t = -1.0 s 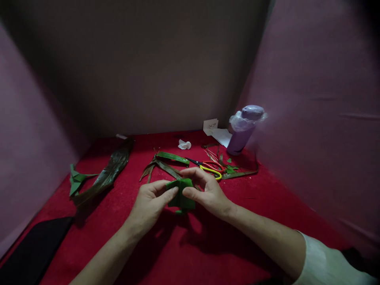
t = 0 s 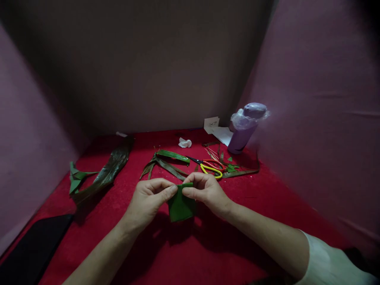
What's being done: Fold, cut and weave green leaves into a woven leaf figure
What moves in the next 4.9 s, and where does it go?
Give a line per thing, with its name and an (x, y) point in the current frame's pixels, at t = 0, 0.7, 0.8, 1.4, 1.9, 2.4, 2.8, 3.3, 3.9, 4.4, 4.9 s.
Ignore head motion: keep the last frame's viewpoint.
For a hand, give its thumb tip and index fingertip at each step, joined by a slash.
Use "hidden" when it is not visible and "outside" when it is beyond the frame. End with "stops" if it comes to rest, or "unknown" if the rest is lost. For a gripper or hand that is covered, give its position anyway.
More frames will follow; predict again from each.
folded green leaf piece: (182, 203) (181, 198) (181, 197) (182, 198) (179, 194) (178, 191) (177, 184) (179, 187) (180, 186) (179, 188) (176, 191)
left hand: (179, 189)/(179, 193) (182, 190)/(182, 184) (183, 193)/(181, 189) (184, 194)/(182, 189) (182, 192)/(177, 192) (181, 190)/(178, 186) (177, 184)/(173, 178) (171, 189)/(181, 186) (170, 189)/(181, 184) (178, 188)/(178, 186) (176, 188)/(175, 188)
right hand: (183, 192)/(185, 190) (183, 184)/(188, 188) (183, 182)/(187, 187) (183, 183)/(187, 189) (185, 176)/(185, 184) (183, 181)/(187, 182) (186, 177)/(189, 178) (189, 179)/(188, 179) (187, 181)/(187, 177) (186, 182)/(186, 178) (184, 185)/(186, 187)

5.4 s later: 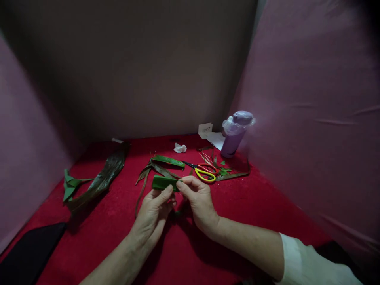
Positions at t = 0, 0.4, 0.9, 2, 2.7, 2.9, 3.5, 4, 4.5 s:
folded green leaf piece: (165, 184) (161, 183) (156, 180) (153, 181) (175, 199) (175, 202) (167, 195) (170, 199) (170, 201)
yellow-handled scissors: (198, 170) (198, 170) (198, 170) (194, 186) (193, 189) (193, 189) (188, 203) (190, 203) (190, 206)
left hand: (172, 187)/(170, 182) (171, 185)/(167, 183) (162, 183)/(158, 185) (156, 184)/(157, 176) (171, 188)/(172, 179) (175, 190)/(175, 192) (164, 185)/(163, 183) (168, 188)/(167, 185) (169, 188)/(168, 187)
right hand: (179, 183)/(180, 185) (181, 177)/(178, 184) (203, 170)/(201, 163) (182, 187)/(184, 186) (178, 199)/(183, 181) (177, 203)/(181, 183) (180, 227)/(178, 199) (183, 220)/(178, 206) (176, 221)/(180, 211)

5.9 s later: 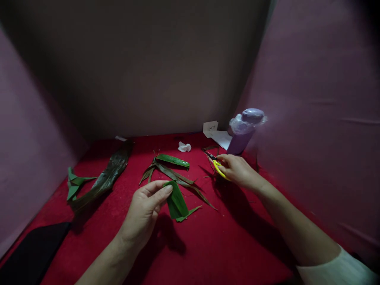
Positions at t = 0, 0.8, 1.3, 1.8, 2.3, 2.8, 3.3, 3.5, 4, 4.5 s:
folded green leaf piece: (176, 200) (171, 192) (182, 190) (183, 191) (187, 193) (183, 192) stops
yellow-handled scissors: (216, 164) (201, 160) stops
left hand: (173, 187)/(171, 186) (168, 179)/(167, 179) (175, 183)/(175, 182) (174, 179)/(181, 181) (181, 189)/(183, 192) (178, 186)/(180, 191) (179, 187)/(177, 192) stops
right hand: (219, 166)/(216, 164) (180, 181)/(178, 173) (186, 186)/(184, 181) (191, 183)/(186, 184) (191, 179)/(188, 182) (191, 179)/(192, 188) (187, 185)/(189, 190) (188, 185)/(188, 190) (187, 190)/(186, 185) (188, 188)/(188, 189)

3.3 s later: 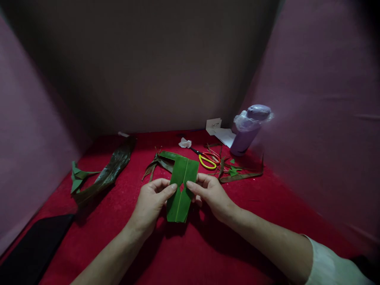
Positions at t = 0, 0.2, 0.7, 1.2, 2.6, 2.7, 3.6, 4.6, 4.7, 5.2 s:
folded green leaf piece: (182, 190) (182, 192) (181, 191) (181, 190) (187, 186) (187, 186) (189, 185) (188, 184) (187, 184) (192, 181)
left hand: (179, 185)/(177, 189) (179, 185)/(177, 190) (178, 186)/(176, 188) (177, 185)/(176, 188) (185, 189)/(182, 193) (185, 190)/(181, 195) (183, 193)/(185, 197) (184, 191)/(181, 195) (184, 190)/(182, 191) (163, 162)/(161, 158)
right hand: (187, 182)/(189, 187) (188, 182)/(188, 187) (187, 188)/(186, 183) (187, 186)/(188, 186) (189, 182)/(188, 186) (190, 182)/(188, 186) (192, 183)/(191, 185) (188, 186)/(188, 188) (189, 185)/(189, 187) (194, 179)/(195, 179)

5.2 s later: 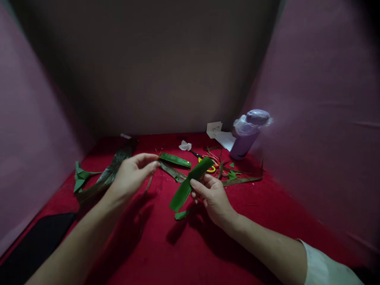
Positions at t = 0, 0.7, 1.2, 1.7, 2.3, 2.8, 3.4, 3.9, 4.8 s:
folded green leaf piece: (189, 183) (192, 179) (204, 165) (195, 176) (189, 192) (187, 193) (186, 195) (183, 204) (178, 206)
knotted dark leaf strips: (163, 165) (149, 157) (183, 195) (174, 196) (177, 201) (176, 202) (176, 202) (176, 198) (176, 195)
left hand: (162, 164)/(161, 160) (151, 158)/(145, 156) (182, 192)/(181, 188) (174, 190)/(174, 189) (178, 195)/(175, 192) (178, 195)/(175, 193) (178, 194)/(175, 194) (179, 198)/(177, 198) (180, 198)/(177, 198)
right hand: (192, 181)/(192, 182) (195, 176)/(195, 178) (205, 165)/(206, 168) (191, 179)/(193, 180) (182, 195)/(183, 193) (184, 200)/(181, 196) (185, 205)/(180, 198) (185, 199)/(184, 200) (183, 201)/(182, 194)

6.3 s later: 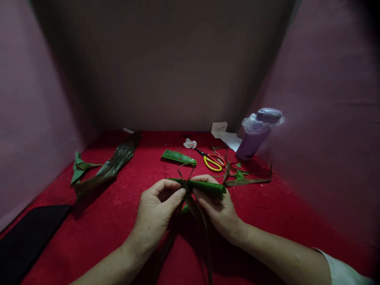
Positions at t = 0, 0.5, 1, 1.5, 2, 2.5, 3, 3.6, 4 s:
folded green leaf piece: (199, 186) (200, 187) (198, 191) (199, 191) (190, 200) (182, 200) (184, 198) (185, 194) (180, 190)
knotted dark leaf strips: (187, 194) (187, 194) (185, 194) (186, 194) (182, 191) (191, 206) (194, 209) (195, 215) (193, 211)
left hand: (187, 189)/(183, 190) (188, 191)/(184, 193) (186, 189)/(182, 190) (186, 190)/(184, 191) (185, 191)/(183, 191) (188, 197)/(191, 193) (185, 197)/(189, 191) (187, 192)/(187, 194) (181, 185)/(181, 186)
right hand: (195, 191)/(193, 186) (196, 193)/(191, 189) (195, 199)/(190, 186) (196, 198)/(190, 186) (197, 199)/(187, 187) (188, 197)/(190, 186) (190, 196)/(193, 188) (188, 193)/(190, 188) (189, 188)/(187, 190)

